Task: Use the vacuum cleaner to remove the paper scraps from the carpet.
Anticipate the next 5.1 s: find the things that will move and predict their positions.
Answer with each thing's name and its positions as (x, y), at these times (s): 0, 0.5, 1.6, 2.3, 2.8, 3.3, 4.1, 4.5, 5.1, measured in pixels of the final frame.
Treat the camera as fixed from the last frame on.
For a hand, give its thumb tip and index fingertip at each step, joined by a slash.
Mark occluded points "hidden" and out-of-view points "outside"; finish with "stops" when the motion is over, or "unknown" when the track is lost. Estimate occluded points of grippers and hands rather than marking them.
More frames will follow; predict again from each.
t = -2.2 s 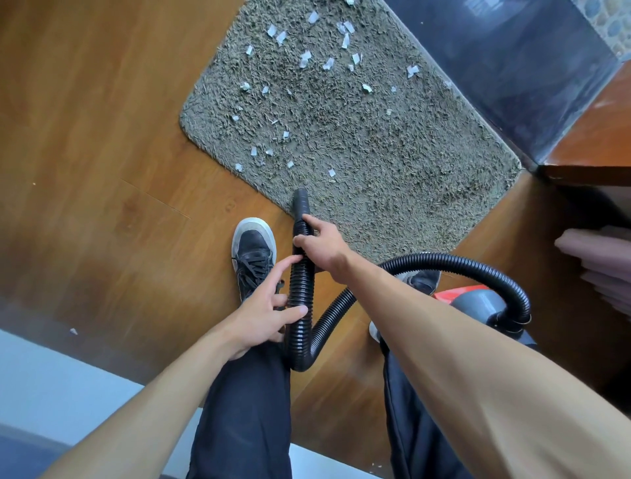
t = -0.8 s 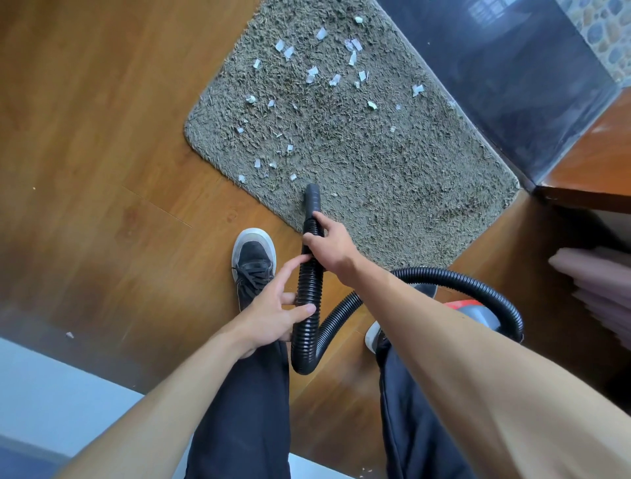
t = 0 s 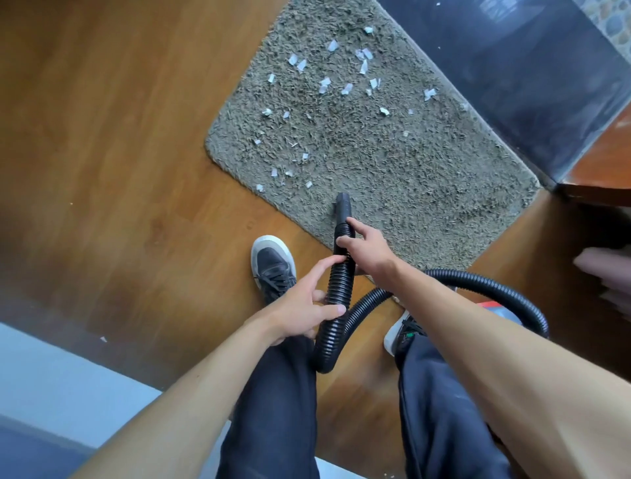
black ribbed vacuum hose: (339, 289) (302, 285) (269, 288) (267, 289) (287, 266) (269, 261) (286, 246) (320, 238) (298, 238)
left hand: (345, 305)/(349, 256) (308, 303)/(301, 251) (277, 303)/(255, 253) (276, 304)/(253, 254) (290, 280)/(277, 228) (271, 275)/(259, 225) (289, 259)/(285, 210) (325, 253)/(327, 201) (304, 251)/(303, 196)
right hand: (341, 242)/(346, 217) (290, 232)/(299, 207) (250, 240)/(253, 215) (253, 242)/(252, 217) (282, 218)/(284, 191) (262, 213)/(264, 185) (287, 199)/(296, 174) (324, 190)/(337, 170) (300, 190)/(314, 168)

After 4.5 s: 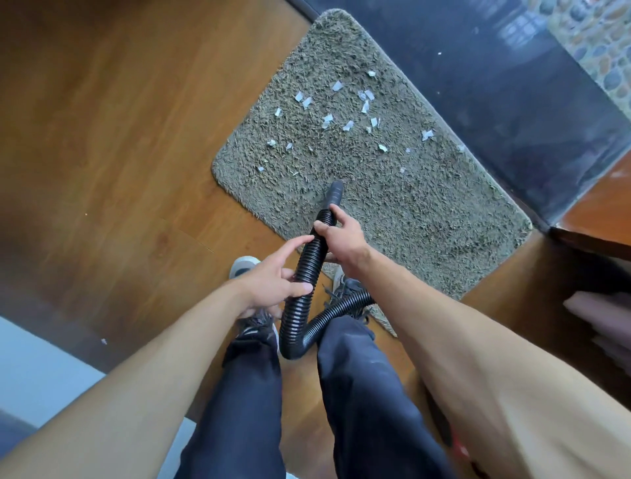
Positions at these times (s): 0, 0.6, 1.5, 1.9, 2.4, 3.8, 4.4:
black ribbed vacuum hose: (307, 271) (286, 269) (264, 260) (237, 259) (245, 242) (234, 236) (229, 249)
left hand: (308, 287)/(315, 238) (288, 286)/(292, 233) (265, 276)/(263, 225) (237, 272)/(233, 223) (244, 255)/(241, 203) (232, 247)/(230, 196) (229, 262)/(224, 211)
right hand: (314, 226)/(330, 205) (292, 224)/(308, 202) (269, 215)/(272, 196) (238, 214)/(248, 188) (245, 195)/(255, 171) (233, 188)/(248, 166) (228, 204)/(239, 180)

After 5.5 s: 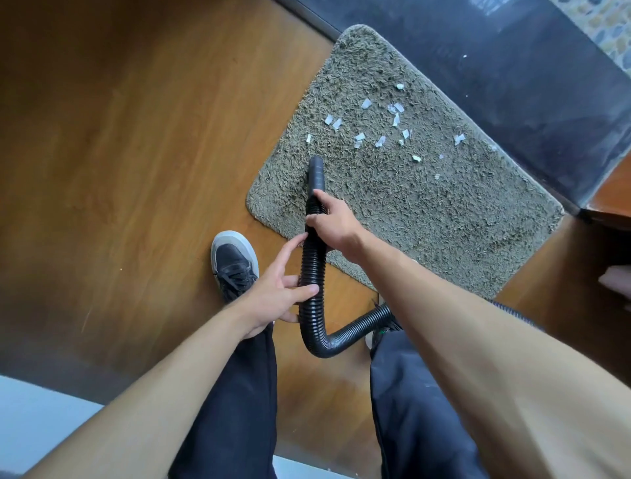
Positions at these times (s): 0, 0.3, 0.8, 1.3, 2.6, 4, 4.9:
black ribbed vacuum hose: (313, 270) (333, 265) (289, 239) (273, 249) (322, 211) (354, 226) (341, 221)
left hand: (319, 285)/(311, 232) (339, 282)/(336, 228) (290, 256)/(289, 203) (273, 266)/(271, 209) (324, 223)/(327, 169) (359, 239)/(371, 185) (346, 234)/(351, 179)
right hand: (310, 219)/(312, 189) (337, 218)/(337, 192) (287, 189)/(295, 160) (276, 196)/(282, 171) (331, 160)/(339, 136) (368, 179)/(375, 158) (352, 170)/(358, 147)

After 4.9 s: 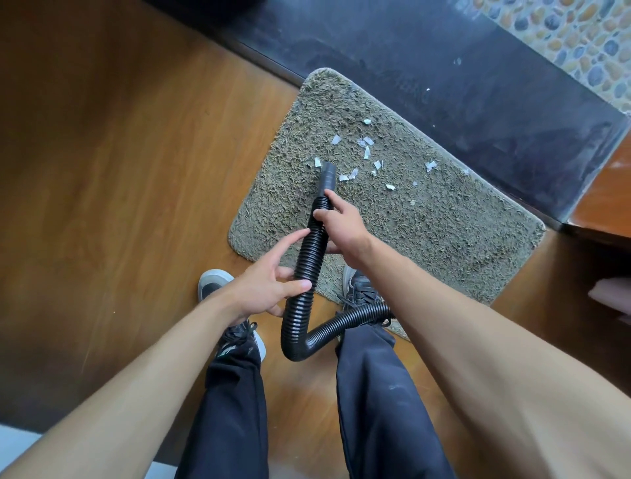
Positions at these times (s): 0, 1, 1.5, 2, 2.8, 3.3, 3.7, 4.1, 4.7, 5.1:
black ribbed vacuum hose: (309, 266) (317, 257) (297, 282) (318, 270) (349, 269) (377, 271) (407, 273) (388, 273) (390, 274) (393, 265)
left hand: (310, 282)/(312, 229) (318, 274)/(322, 220) (299, 297)/(300, 248) (321, 286)/(326, 237) (353, 283)/(368, 238) (384, 284)/(404, 242) (416, 287)/(439, 248) (398, 290)/(417, 245) (400, 292)/(418, 245) (404, 282)/(421, 236)
right hand: (318, 214)/(324, 189) (326, 208)/(333, 183) (304, 229)/(314, 204) (330, 221)/(342, 198) (367, 227)/(376, 204) (401, 235)/(409, 216) (430, 240)/(436, 225) (406, 233)/(413, 217) (408, 233)/(412, 216) (412, 225)/(417, 206)

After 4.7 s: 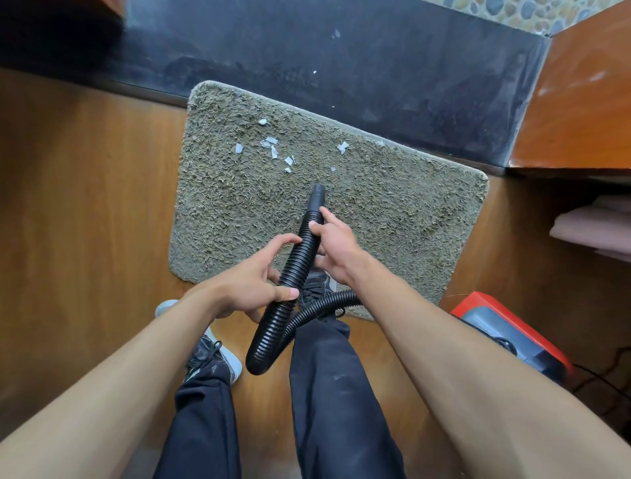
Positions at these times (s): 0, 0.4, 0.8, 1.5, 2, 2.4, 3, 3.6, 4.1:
black ribbed vacuum hose: (294, 274) (294, 265) (321, 248) (296, 257) (306, 237) (333, 230) (357, 226) (312, 232) (330, 236)
left hand: (296, 292)/(307, 240) (295, 282)/(306, 231) (321, 265)/(334, 217) (295, 275)/(307, 225) (307, 254)/(317, 206) (333, 244)/(348, 197) (358, 241)/(375, 194) (312, 248)/(325, 199) (331, 252)/(343, 205)
right hand: (309, 228)/(319, 208) (310, 219)/(320, 196) (340, 208)/(353, 190) (311, 213)/(321, 189) (322, 195)/(332, 171) (352, 190)/(363, 169) (378, 189)/(388, 170) (330, 190)/(339, 167) (350, 199)/(360, 177)

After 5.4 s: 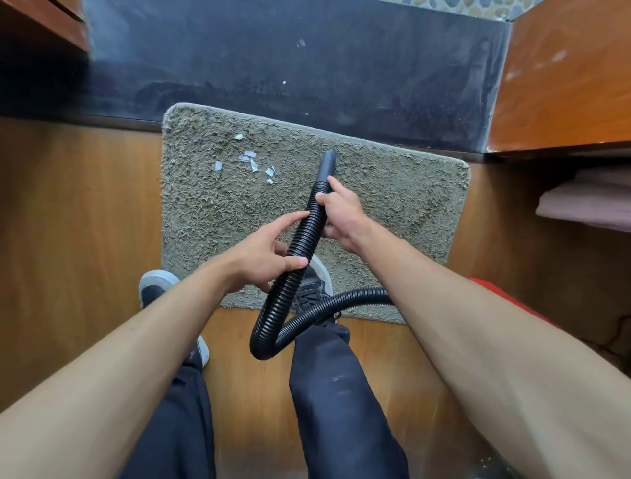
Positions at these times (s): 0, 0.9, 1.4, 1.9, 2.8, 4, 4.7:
black ribbed vacuum hose: (304, 243) (301, 244) (337, 254) (381, 263) (379, 268) (236, 289) (243, 274)
left hand: (303, 259)/(311, 211) (301, 260)/(311, 212) (337, 267)/(358, 229) (385, 268)/(403, 234) (386, 276)/(406, 244) (229, 305)/(233, 258) (235, 290)/(239, 245)
right hand: (318, 201)/(326, 177) (318, 202)/(327, 178) (365, 224)/(380, 210) (408, 243)/(423, 231) (410, 247)/(423, 236) (244, 236)/(259, 212) (254, 225)/(268, 199)

